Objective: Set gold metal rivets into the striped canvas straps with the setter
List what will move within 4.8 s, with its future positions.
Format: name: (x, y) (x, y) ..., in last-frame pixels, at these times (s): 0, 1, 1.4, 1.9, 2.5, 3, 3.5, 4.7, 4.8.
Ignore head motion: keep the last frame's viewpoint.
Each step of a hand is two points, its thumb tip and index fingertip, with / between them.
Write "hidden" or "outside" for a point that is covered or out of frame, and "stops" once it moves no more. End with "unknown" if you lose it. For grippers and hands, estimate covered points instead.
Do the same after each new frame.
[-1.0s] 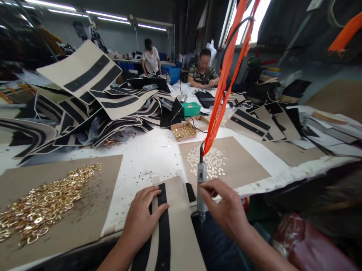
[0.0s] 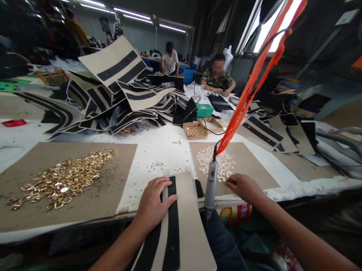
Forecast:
beige canvas panel with black stripes: (176, 224) (178, 230) (179, 231) (178, 229) (178, 228) (177, 233) (176, 237) (177, 230) (178, 230)
gray electric screwdriver-style setter: (211, 187) (211, 187) (211, 187) (211, 187) (215, 173) (185, 158) (180, 161) (199, 159) (198, 160)
left hand: (174, 194)/(172, 184) (175, 202)/(171, 189) (176, 202)/(171, 189) (175, 201)/(172, 188) (176, 202)/(174, 190) (177, 202)/(174, 191) (178, 202)/(174, 190) stops
right hand: (229, 182)/(228, 185) (175, 191)/(174, 195) (175, 190)/(176, 194) (190, 190)/(193, 190) (206, 180)/(205, 172) (167, 165)/(173, 170) (162, 172)/(169, 179) (187, 157)/(191, 164) (187, 157)/(190, 164)

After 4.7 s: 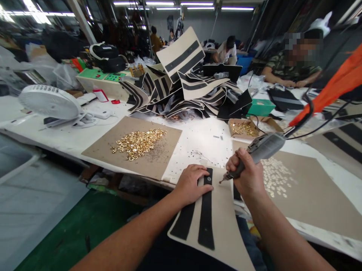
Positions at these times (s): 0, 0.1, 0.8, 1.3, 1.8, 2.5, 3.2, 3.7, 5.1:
beige canvas panel with black stripes: (208, 212) (208, 213) (209, 212) (210, 212) (209, 212) (209, 213) (209, 214) (209, 214) (211, 193)
gray electric screwdriver-style setter: (256, 154) (255, 154) (268, 156) (269, 184) stops
left hand: (213, 190)/(211, 176) (213, 190)/(211, 176) (212, 190)/(212, 179) (211, 189)/(211, 176) (211, 189)/(208, 172) (211, 190)/(208, 173) (211, 190)/(208, 173) (212, 190)/(208, 173) (200, 175)/(192, 159)
right hand: (238, 149)/(238, 158) (238, 148)/(238, 157) (237, 155)/(240, 164) (265, 193)/(279, 181) (210, 175)/(206, 175) (209, 179)/(207, 180) (209, 182)/(208, 185) (210, 183)/(206, 185) (223, 179)/(220, 175)

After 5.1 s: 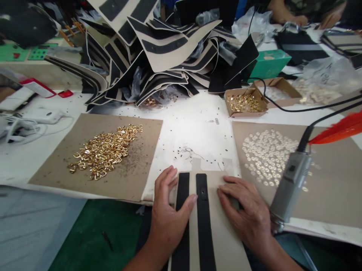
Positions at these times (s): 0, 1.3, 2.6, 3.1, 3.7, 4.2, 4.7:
beige canvas panel with black stripes: (207, 224) (211, 243) (206, 226) (206, 229) (206, 255) (209, 253) (209, 247)
left hand: (190, 193)/(176, 171) (202, 205)/(201, 199) (190, 197)/(191, 173) (200, 200)/(203, 188) (202, 204)/(204, 191) (202, 206)/(201, 194) (203, 206)/(201, 192)
right hand: (224, 193)/(219, 191) (220, 212)/(215, 213) (213, 202)/(204, 200) (212, 201)/(204, 200) (210, 194)/(206, 196) (204, 192)/(202, 196) (207, 192)/(205, 196)

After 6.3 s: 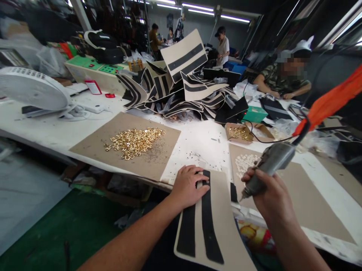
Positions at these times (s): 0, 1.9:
gray electric screwdriver-style setter: (267, 169) (226, 165)
right hand: (255, 171)/(255, 168) (205, 166)/(210, 171)

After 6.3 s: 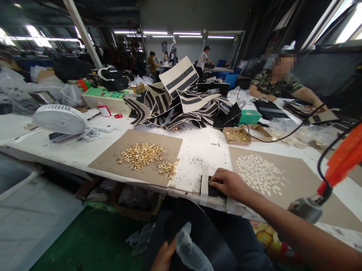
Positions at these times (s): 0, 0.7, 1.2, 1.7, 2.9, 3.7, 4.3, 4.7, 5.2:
beige canvas panel with black stripes: hidden (185, 238) (179, 222) (220, 247) (217, 213) (216, 213) (218, 216) (217, 220) (217, 222)
right hand: (212, 183)/(211, 185) (218, 177)/(214, 173) outside/(181, 209) (226, 214)/(213, 211) (216, 179)/(218, 182) (215, 177)/(216, 177) (266, 191)/(263, 189) (262, 191)/(263, 195) (229, 183)/(228, 189)

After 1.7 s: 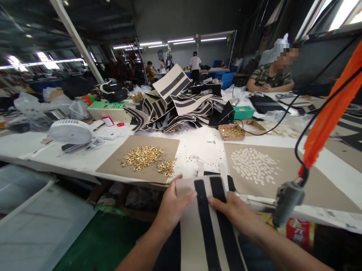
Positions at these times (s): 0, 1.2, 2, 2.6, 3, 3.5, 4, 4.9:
beige canvas panel with black stripes: (207, 227) (210, 203) (209, 203) (211, 206) (211, 209) (210, 210) stops
small silver washer: hidden hidden hidden hidden hidden (218, 174) (205, 174) (205, 174)
left hand: (195, 192)/(184, 177) (202, 172)/(200, 166) (208, 179)/(208, 172) (207, 180)/(207, 172) (208, 182)/(206, 173) stops
right hand: (210, 199)/(202, 199) (209, 173)/(212, 176) (209, 172)/(210, 171) (258, 180)/(256, 179) (255, 181)/(256, 185) (220, 175)/(220, 181) (208, 174)/(208, 178) (208, 174)/(207, 175)

